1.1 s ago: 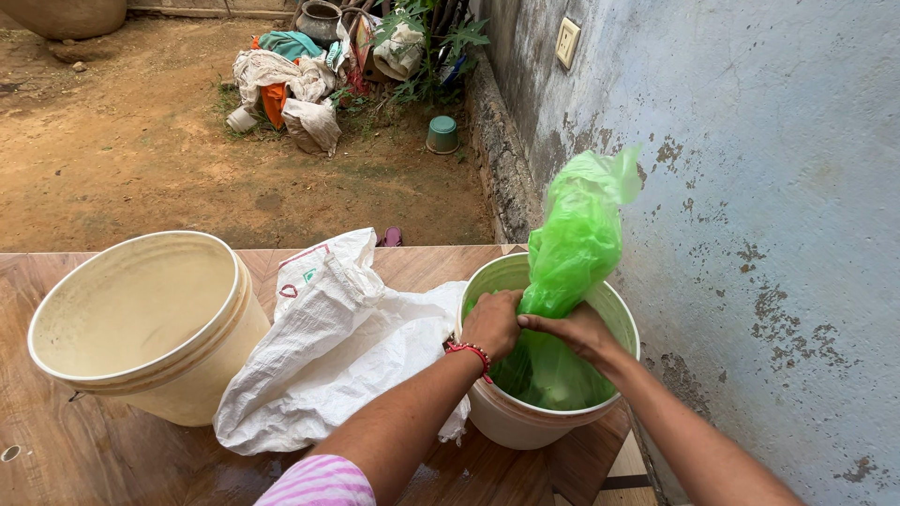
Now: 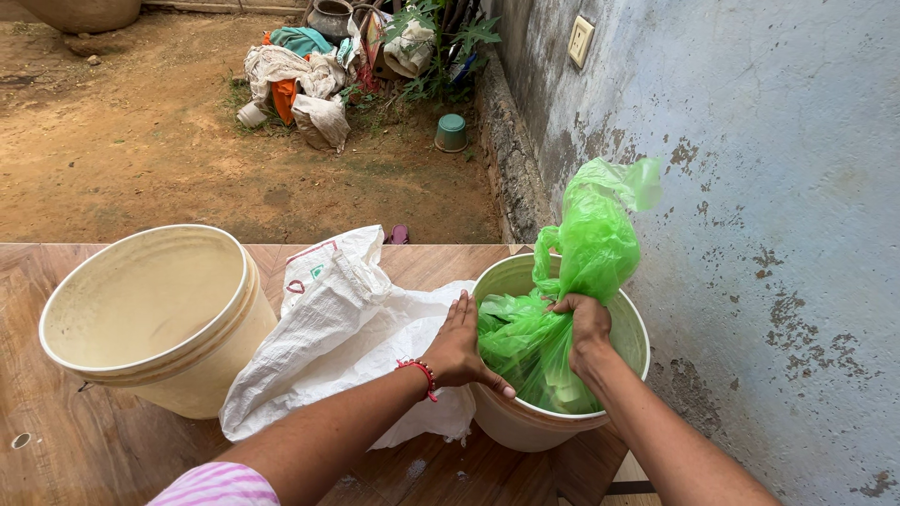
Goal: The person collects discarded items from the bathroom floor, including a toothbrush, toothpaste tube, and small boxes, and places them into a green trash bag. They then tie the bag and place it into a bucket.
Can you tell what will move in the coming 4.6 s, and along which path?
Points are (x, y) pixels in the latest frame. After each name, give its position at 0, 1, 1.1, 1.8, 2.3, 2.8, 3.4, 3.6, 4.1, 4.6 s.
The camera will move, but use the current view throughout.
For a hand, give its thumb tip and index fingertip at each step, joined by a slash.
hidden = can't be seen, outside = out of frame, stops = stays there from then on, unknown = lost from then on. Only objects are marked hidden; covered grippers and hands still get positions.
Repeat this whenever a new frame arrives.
green plastic trash bag: (555, 320) (568, 308) (571, 306) (600, 268) (612, 243) (589, 215) (480, 196) (427, 201) (331, 182) (215, 153)
left hand: (506, 399)/(465, 296) (511, 400)/(468, 295) (511, 400)/(469, 294) (513, 393)/(462, 289) (499, 361)/(452, 264) (464, 317)/(438, 243) (354, 289)/(383, 284) (306, 278)/(350, 287) (189, 238)/(238, 243) (39, 197)/(125, 192)
right hand: (558, 304)/(549, 299) (579, 274)/(577, 267) (587, 270)/(585, 261) (638, 201)/(633, 193) (668, 156)/(671, 146) (674, 102)/(679, 90) (529, 76)/(538, 19) (482, 79)/(484, 65) (365, 53)/(373, 49) (250, 31)/(253, 16)

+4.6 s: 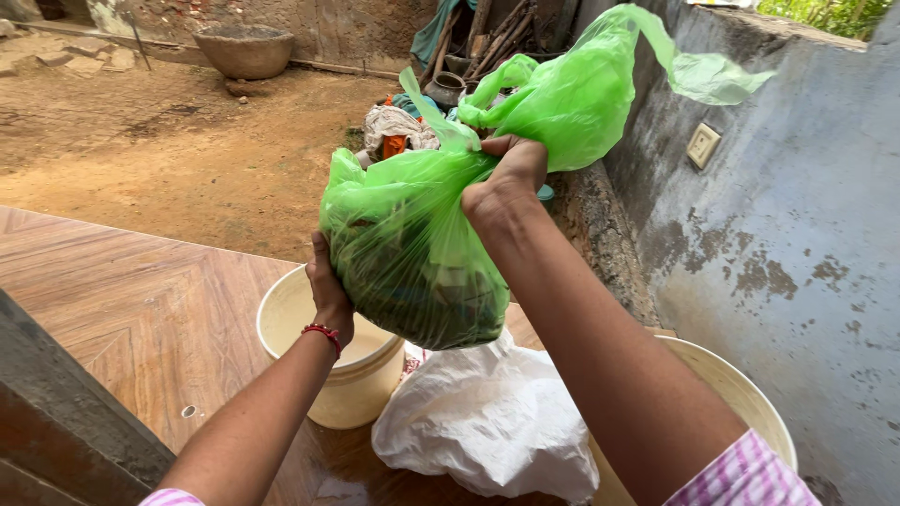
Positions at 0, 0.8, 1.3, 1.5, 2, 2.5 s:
green plastic trash bag: (433, 218) (361, 236) (374, 294) (373, 301) (366, 308) (360, 294)
left hand: (312, 233)/(349, 234) (223, 236)/(265, 238) (281, 255)/(277, 272) (291, 263)/(277, 281) (288, 261)/(271, 277) (312, 249)/(288, 249)
right hand: (493, 139)/(494, 128) (411, 177)/(406, 158) (388, 236)/(387, 223) (388, 254)/(388, 246) (380, 263)/(374, 261) (376, 269)/(383, 259)

